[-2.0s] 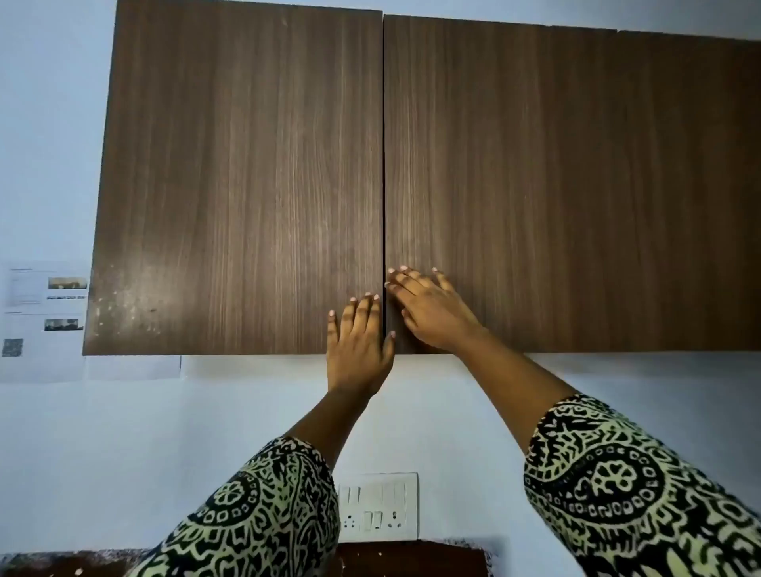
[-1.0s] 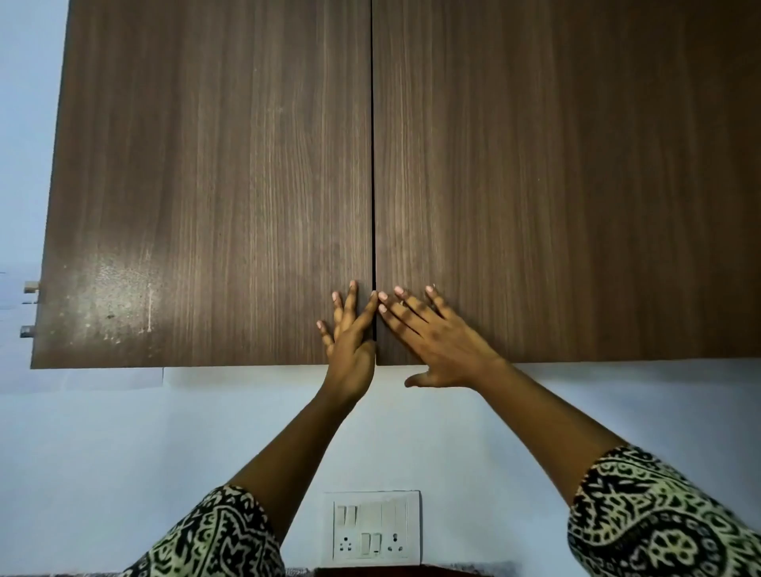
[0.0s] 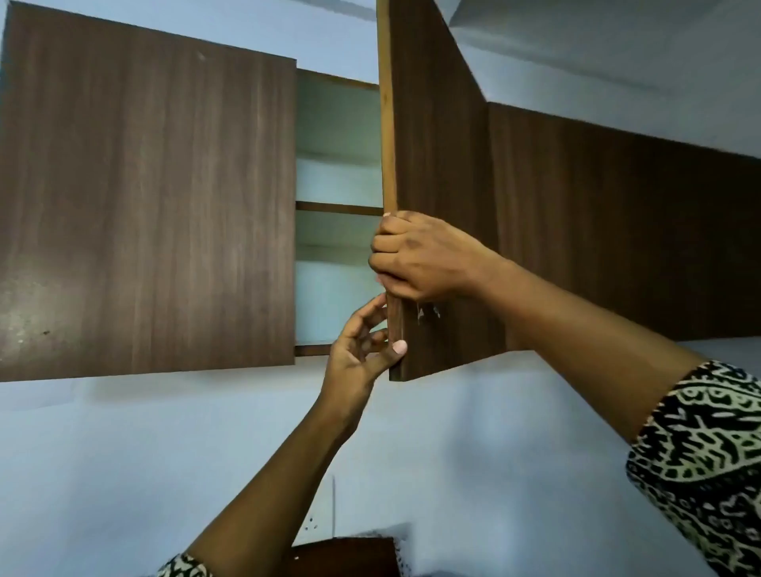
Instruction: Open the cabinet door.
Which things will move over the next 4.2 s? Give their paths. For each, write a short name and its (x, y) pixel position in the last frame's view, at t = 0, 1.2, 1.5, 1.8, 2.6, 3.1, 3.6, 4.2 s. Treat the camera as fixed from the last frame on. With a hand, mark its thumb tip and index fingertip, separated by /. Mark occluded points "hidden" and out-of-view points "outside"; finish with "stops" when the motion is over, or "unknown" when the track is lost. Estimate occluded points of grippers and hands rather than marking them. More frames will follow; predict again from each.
wooden cabinet door with white inner face: (445, 196) (613, 177) (612, 179) (495, 222) (495, 222) (495, 222) hidden hidden
wooden cabinet door with white inner face: (149, 200) (149, 200) (149, 200) (149, 200) (157, 205) (115, 163) outside outside
left hand: (408, 343)/(389, 298) outside/(759, 278) (748, 354)/(715, 307) (474, 342)/(479, 338) (303, 296)/(292, 292) (253, 273)/(221, 269) outside outside
right hand: (380, 274)/(388, 268) outside/(718, 224) (710, 259)/(686, 231) (491, 325)/(481, 325) (305, 315)/(289, 314) (204, 323)/(195, 307) outside unknown

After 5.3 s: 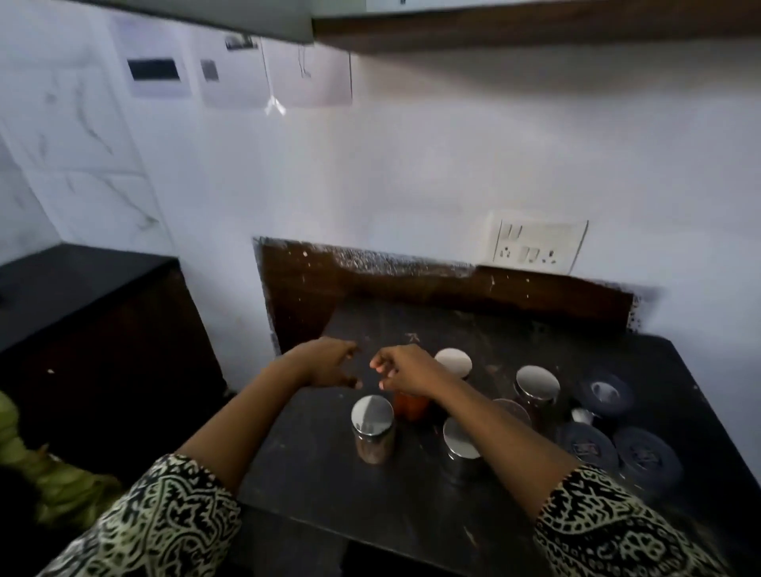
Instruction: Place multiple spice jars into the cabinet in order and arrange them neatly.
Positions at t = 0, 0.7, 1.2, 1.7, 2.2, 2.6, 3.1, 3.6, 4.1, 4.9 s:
steel-lidded glass jar of cinnamon: (373, 431) (382, 395) (432, 219) (467, 169) (467, 167) (475, 160) (480, 137) (484, 105) outside outside
left hand: (360, 385)/(358, 347) (382, 405)/(383, 359) (434, 208)/(433, 175) (488, 158)/(464, 125) (488, 154)/(468, 135) (484, 152)/(480, 150) (470, 132)/(482, 137) (479, 139)/(473, 104) (454, 8)/outside outside
right hand: (380, 388)/(372, 367) (392, 407)/(383, 361) (446, 225)/(449, 193) (454, 200)/(496, 137) (441, 195)/(508, 126) (457, 189)/(504, 132) (476, 170)/(502, 133) (487, 142)/(516, 90) (467, 16)/outside (376, 0)/outside

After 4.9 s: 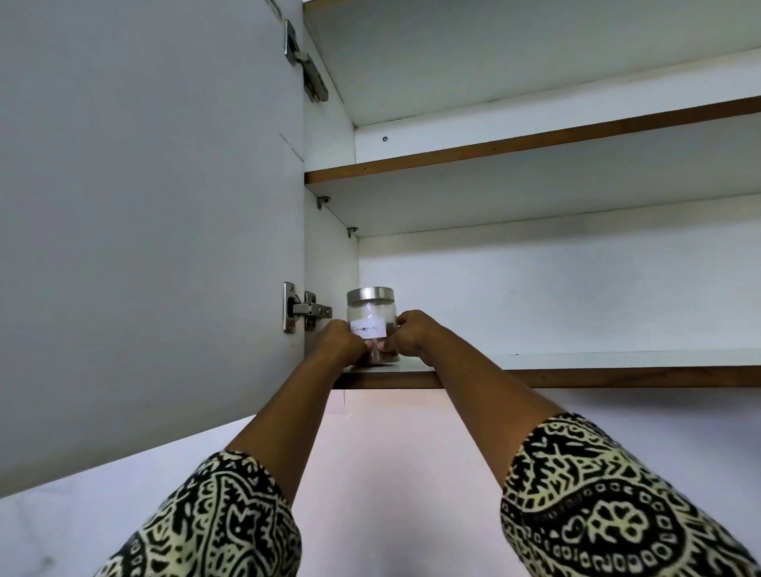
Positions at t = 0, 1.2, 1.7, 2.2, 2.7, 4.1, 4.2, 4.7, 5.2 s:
steel-lidded glass jar of cinnamon: (372, 326) (356, 327) stops
left hand: (370, 346)/(358, 339) outside outside outside outside outside outside outside outside
right hand: (375, 353)/(387, 338) outside outside outside outside outside outside outside outside

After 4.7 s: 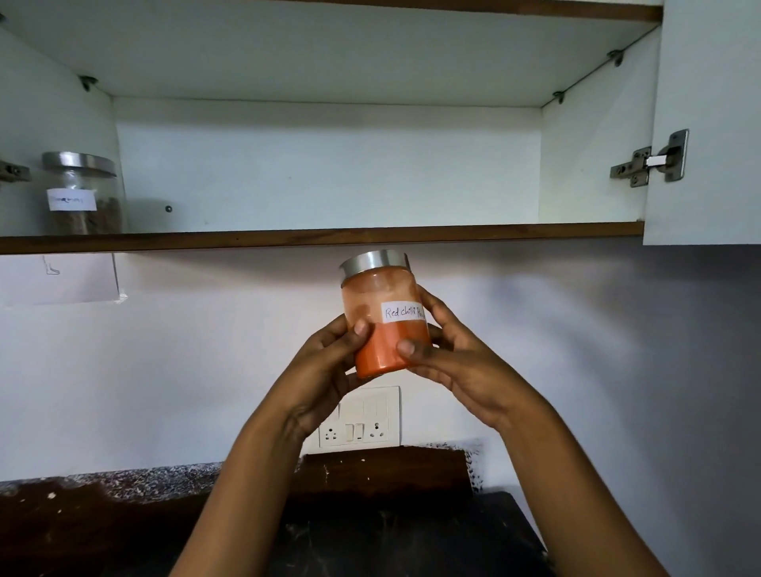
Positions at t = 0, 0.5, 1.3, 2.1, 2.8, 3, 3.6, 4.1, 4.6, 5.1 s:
steel-lidded glass jar of red chilli powder: (385, 313) (390, 298) (231, 171) (157, 198) (144, 198) stops
steel-lidded glass jar of green fennel seeds: outside outside outside outside outside outside outside outside (215, 566) (240, 426)
left hand: (380, 321)/(381, 315) (371, 312)/(367, 294) (210, 199)/(207, 163) (133, 215)/(128, 215) (118, 213)/(117, 197) (98, 255)/(101, 229) outside outside (233, 572)/(235, 496) (261, 387)/(265, 363)
right hand: (398, 351)/(404, 284) (407, 334)/(410, 286) (222, 201)/(260, 161) (143, 224)/(166, 212) (122, 226)/(150, 216) (115, 255)/(141, 224) outside outside (239, 571)/(263, 514) (268, 451)/(304, 357)

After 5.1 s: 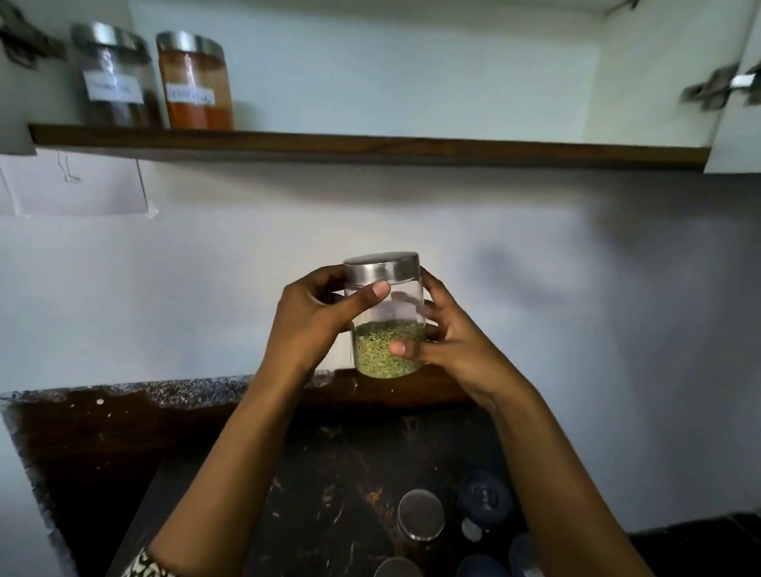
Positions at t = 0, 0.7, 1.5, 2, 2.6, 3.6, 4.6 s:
steel-lidded glass jar of green fennel seeds: (386, 315) (514, 259) (556, 233) (545, 221) (413, 64) (269, 95) (267, 90)
left hand: (386, 285)/(370, 268) (520, 254)/(465, 214) (533, 252)/(506, 218) (521, 240)/(501, 191) (407, 111)/(369, 27) (268, 123)/(243, 115) (313, 317)/(313, 294)
right hand: (390, 343)/(402, 264) (524, 298)/(503, 241) (572, 278)/(571, 205) (552, 271)/(556, 216) (417, 120)/(426, 71) (267, 130)/(287, 125) (312, 321)/(320, 290)

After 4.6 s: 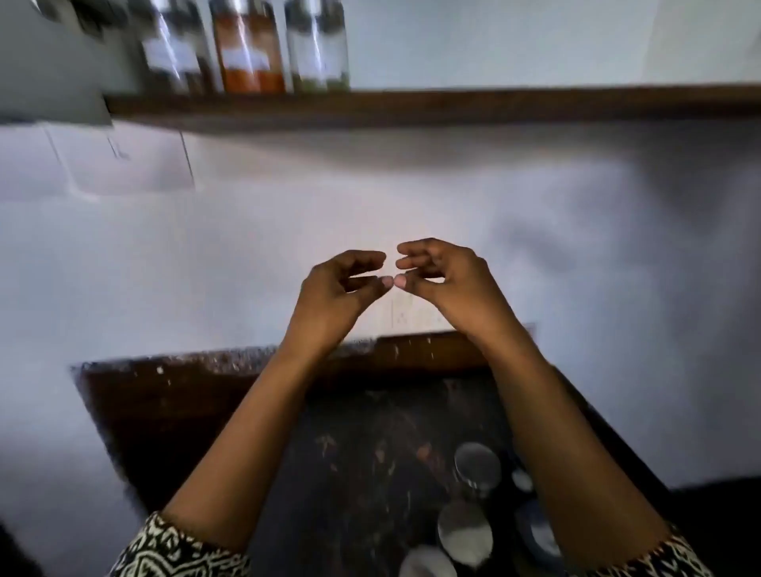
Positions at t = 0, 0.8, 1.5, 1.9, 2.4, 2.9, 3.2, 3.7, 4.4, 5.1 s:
steel-lidded glass jar of black pepper: (428, 566) outside (433, 424) (499, 306) (607, 230) (719, 236) outside outside outside (425, 4)
left hand: (390, 278)/(386, 256) outside/(421, 539) (437, 398)/(417, 358) (485, 288)/(448, 259) (538, 253)/(516, 245) (580, 259)/(563, 251) (611, 255)/(595, 240) (628, 263)/(610, 237) (562, 70)/(532, 18) (400, 72)/(373, 69)
right hand: (391, 281)/(394, 251) outside/(425, 540) (447, 422)/(449, 358) (467, 334)/(488, 272) (550, 278)/(556, 225) (649, 277)/(631, 221) (656, 283)/(679, 214) (705, 252)/(686, 207) (577, 57)/(579, 9) (408, 71)/(412, 61)

